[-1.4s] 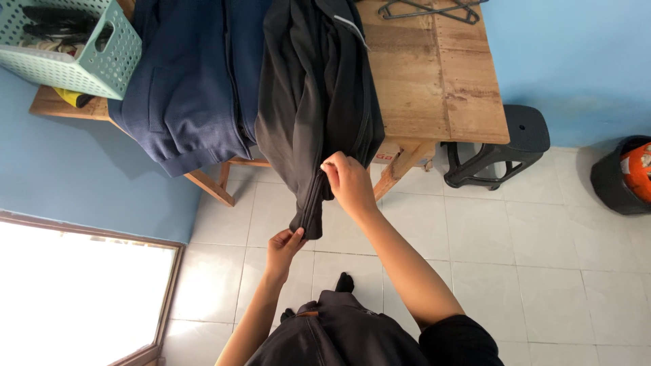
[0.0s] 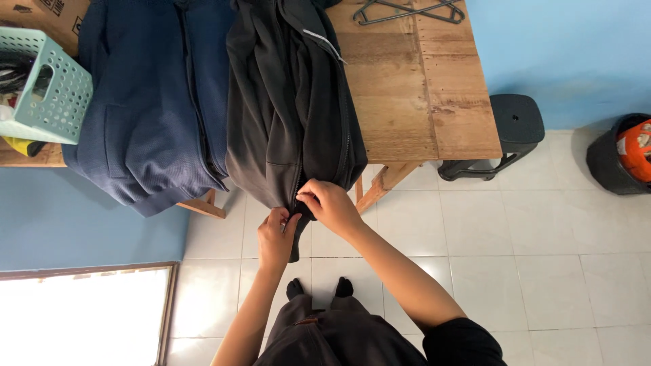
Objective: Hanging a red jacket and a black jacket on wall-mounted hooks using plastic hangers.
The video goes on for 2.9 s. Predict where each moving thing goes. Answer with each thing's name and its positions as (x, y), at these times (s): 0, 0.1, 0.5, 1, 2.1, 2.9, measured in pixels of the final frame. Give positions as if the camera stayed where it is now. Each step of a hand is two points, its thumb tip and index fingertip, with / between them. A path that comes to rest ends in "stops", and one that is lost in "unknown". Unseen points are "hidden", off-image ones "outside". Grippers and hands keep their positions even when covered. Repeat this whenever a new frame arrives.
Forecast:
black hooded zip jacket: (293, 102) (292, 102) (288, 108) (287, 103) (263, 104) (263, 104)
left hand: (299, 214)/(286, 216) (298, 215)/(284, 217) (293, 219)/(280, 221) (291, 220)/(283, 221) (309, 226)/(304, 222) (314, 210)/(311, 211)
right hand: (298, 196)/(304, 194) (299, 186)/(306, 184) (311, 98)/(317, 100) (308, 143)/(313, 138) (345, 212)/(347, 209) (334, 212)/(333, 212)

